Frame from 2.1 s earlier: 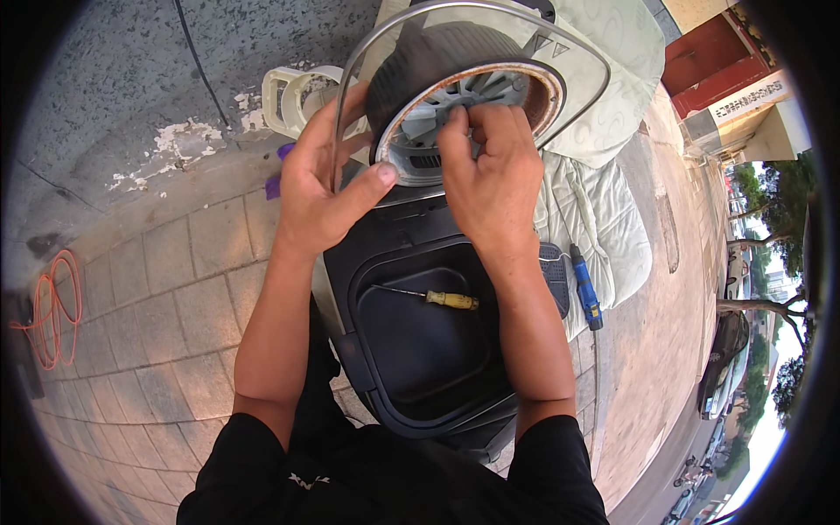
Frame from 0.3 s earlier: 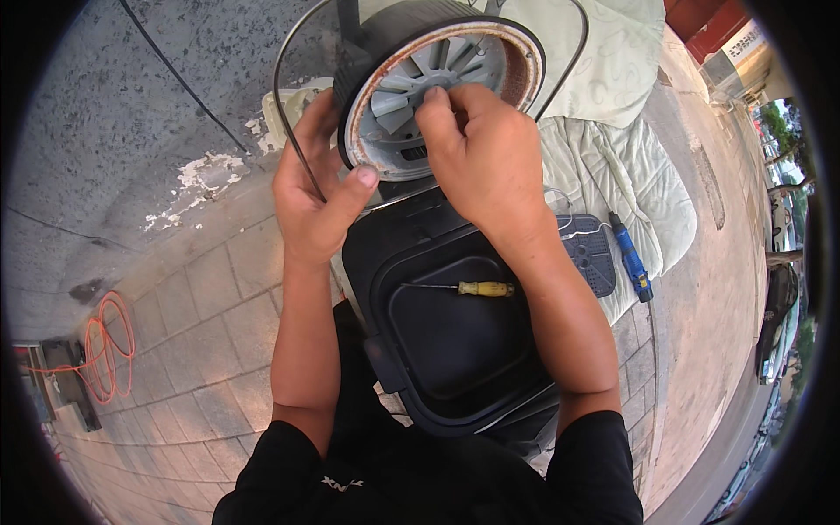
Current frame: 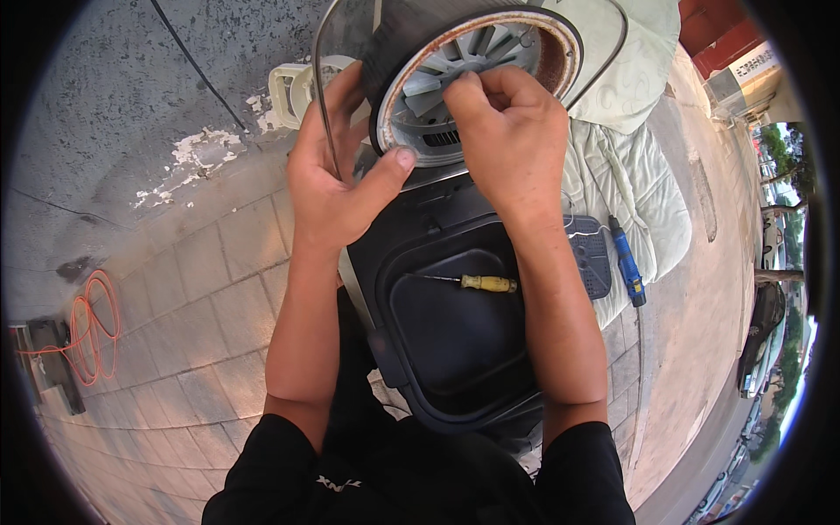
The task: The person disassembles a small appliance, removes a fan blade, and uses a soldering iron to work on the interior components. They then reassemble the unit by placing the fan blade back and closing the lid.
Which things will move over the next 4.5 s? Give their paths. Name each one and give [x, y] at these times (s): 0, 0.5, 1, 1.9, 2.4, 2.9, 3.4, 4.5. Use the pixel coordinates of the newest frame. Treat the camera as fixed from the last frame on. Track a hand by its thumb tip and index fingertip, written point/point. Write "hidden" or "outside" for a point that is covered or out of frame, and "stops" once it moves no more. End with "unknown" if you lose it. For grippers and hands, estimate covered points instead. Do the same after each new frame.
air fryer lid with glass rim and black motor housing: [466, 76] [454, 78] [457, 70] [463, 73] [465, 76] [474, 71] [510, 212] [520, 265]
silver metal fan blade: [462, 71] [452, 70] [455, 73] [459, 75] [461, 78] [467, 87] hidden hidden
left hand: [405, 153]/[357, 66] [396, 146]/[351, 64] [392, 147]/[344, 70] [395, 147]/[349, 73] [393, 150]/[349, 76] [401, 159]/[347, 81] [451, 255]/[434, 172] [457, 287]/[440, 235]
right hand: [466, 80]/[470, 94] [461, 89]/[471, 109] [493, 112]/[511, 67] [498, 102]/[517, 80] [498, 99]/[515, 76] [473, 111]/[491, 109] [538, 237]/[545, 209] [532, 260]/[544, 238]

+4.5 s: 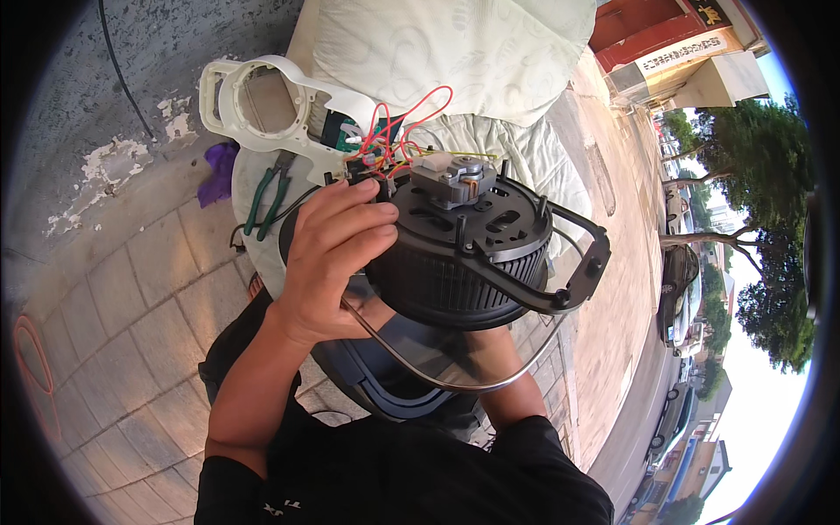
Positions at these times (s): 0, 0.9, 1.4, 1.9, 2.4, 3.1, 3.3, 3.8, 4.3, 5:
air fryer lid with glass rim and black motor housing: [462, 252] [455, 273] [456, 283] [437, 302] [438, 301] [435, 304] [432, 304] [436, 303] [433, 303] [441, 299]
left hand: [402, 280]/[393, 232] [394, 298]/[395, 274] [391, 320]/[387, 291] [378, 327]/[386, 317] [378, 321]/[391, 321] [382, 329]/[397, 329] [383, 330]/[396, 328] [387, 314]/[405, 314] [388, 307]/[411, 308] [383, 304]/[410, 304]
right hand: [453, 249]/[461, 228] [453, 264]/[463, 246] [454, 272]/[464, 254] [466, 323]/[471, 300] [560, 331]/[527, 310] [538, 328]/[486, 316] [542, 325]/[486, 317] [536, 309]/[494, 309] [537, 298]/[496, 306] [523, 300]/[492, 302]

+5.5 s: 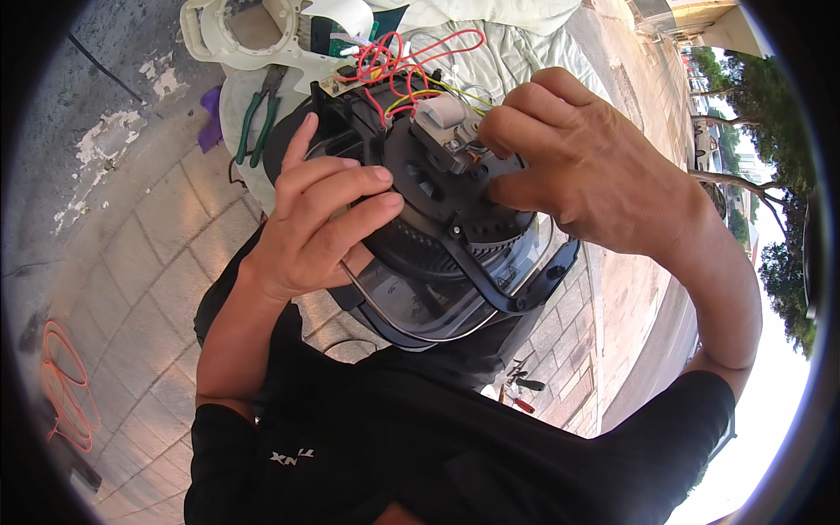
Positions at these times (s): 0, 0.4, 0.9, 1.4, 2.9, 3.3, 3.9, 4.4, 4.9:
air fryer lid with glass rim and black motor housing: [446, 199] [450, 198] [454, 205] [447, 214] [441, 221] [447, 212] [455, 198] [448, 208] [449, 207]
left hand: [366, 217]/[397, 202] [365, 219]/[394, 202] [370, 219]/[391, 208] [373, 227]/[384, 225] [370, 237]/[372, 236] [376, 224]/[383, 219] [372, 210]/[384, 201] [379, 223]/[388, 220] [353, 221]/[377, 213]
right hand: [546, 198]/[514, 193] [559, 191]/[523, 188] [581, 172]/[540, 169] [590, 194]/[564, 178] [544, 238]/[541, 226] [541, 242]/[541, 229] [546, 240]/[546, 234] [548, 241]/[543, 236] [535, 238]/[539, 225]

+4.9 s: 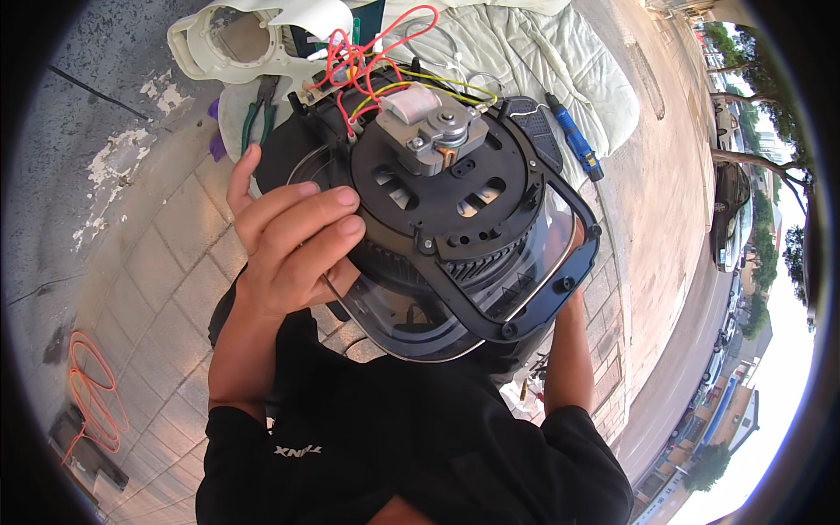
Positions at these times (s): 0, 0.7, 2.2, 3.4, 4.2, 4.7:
air fryer lid with glass rim and black motor housing: [440, 210] [433, 192] [433, 195] [434, 228] [393, 199] [300, 137]
left hand: [342, 231]/[359, 224] [344, 223]/[318, 188] [339, 250]/[325, 212] [359, 254]/[368, 262] [319, 241]/[275, 208] [262, 213]/[208, 178]
right hand: [552, 229]/[556, 215] [557, 227]/[555, 216] [561, 228]/[558, 216] [565, 214]/[500, 214] [558, 279]/[552, 270] [488, 340]/[484, 331]

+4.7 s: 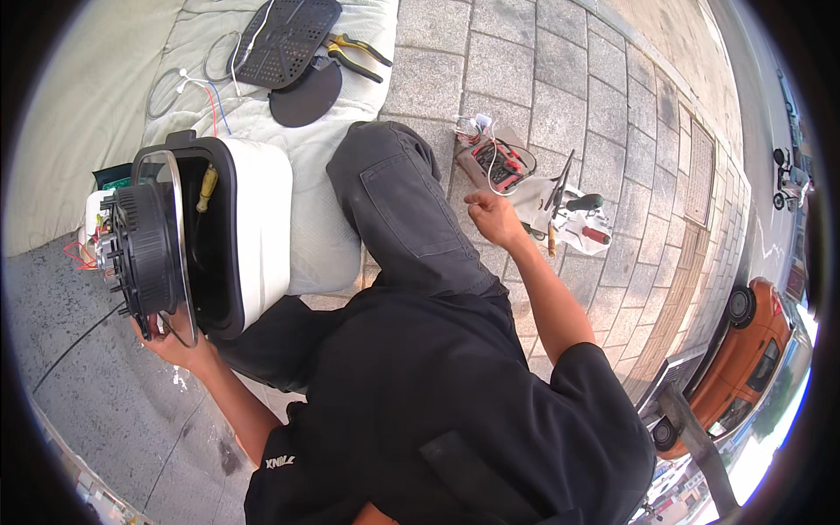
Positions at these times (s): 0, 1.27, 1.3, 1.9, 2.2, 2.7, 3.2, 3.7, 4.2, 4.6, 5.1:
air fryer lid with glass rim and black motor housing: [151, 247] [120, 234] [120, 234] [125, 232] [157, 225] [175, 228] [192, 243] [190, 246] stops
wooden-handled screwdriver: [551, 240] [551, 240] [551, 240] [551, 240] [552, 240] [258, 191] [79, 255] [87, 263] [86, 271] [76, 267] [83, 258]
left hand: [169, 299]/[138, 313] [148, 300]/[146, 283] [148, 300]/[146, 282] [151, 297]/[149, 280] [177, 303]/[171, 287] [201, 302]/[194, 284] [226, 334]/[202, 289] [211, 332]/[201, 288] [207, 326]/[201, 289] stops
right hand: [474, 208]/[469, 199] [566, 263]/[570, 262] [575, 257]/[579, 255] [568, 246]/[575, 230] [549, 242]/[550, 234] [270, 195]/[264, 96] [80, 265]/[93, 232] [100, 271]/[103, 253] [106, 278]/[102, 266] [90, 272]/[90, 255] [92, 268]/[103, 246]

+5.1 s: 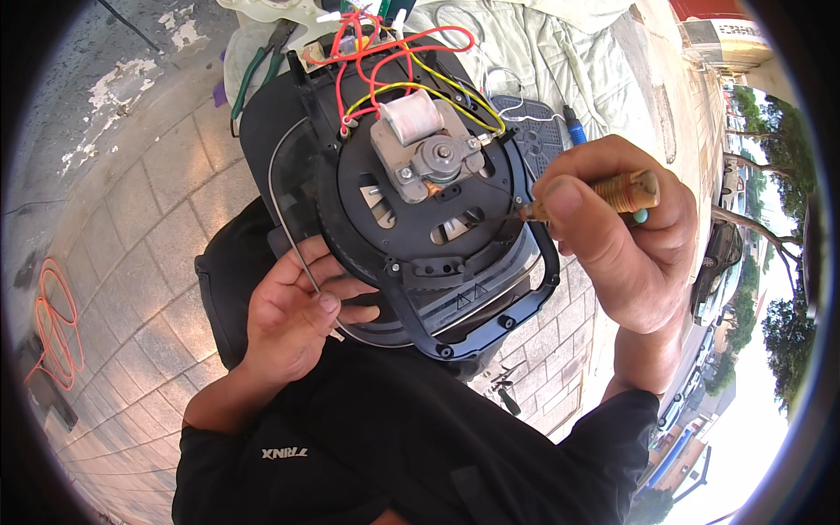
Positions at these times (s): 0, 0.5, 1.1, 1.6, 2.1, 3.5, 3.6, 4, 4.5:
air fryer lid with glass rim and black motor housing: [423, 217] [425, 199] [438, 171] [444, 153] [437, 154] [421, 176] [422, 179] [413, 181] [410, 169]
wooden-handled screwdriver: [591, 199] [639, 199] [606, 274] [537, 284] [533, 284] [528, 287] stops
left hand: [335, 293]/[342, 233] [327, 290]/[341, 222] [320, 279]/[352, 193] [317, 276]/[341, 178] [308, 282]/[330, 184] [308, 302]/[326, 201] [308, 303]/[325, 203] [300, 305]/[320, 208] [300, 300]/[310, 199]
right hand: [558, 200]/[548, 190] [645, 175]/[631, 169] [627, 277]/[613, 272] [553, 279]/[542, 279] [547, 279]/[536, 279] [541, 284]/[531, 281] stops

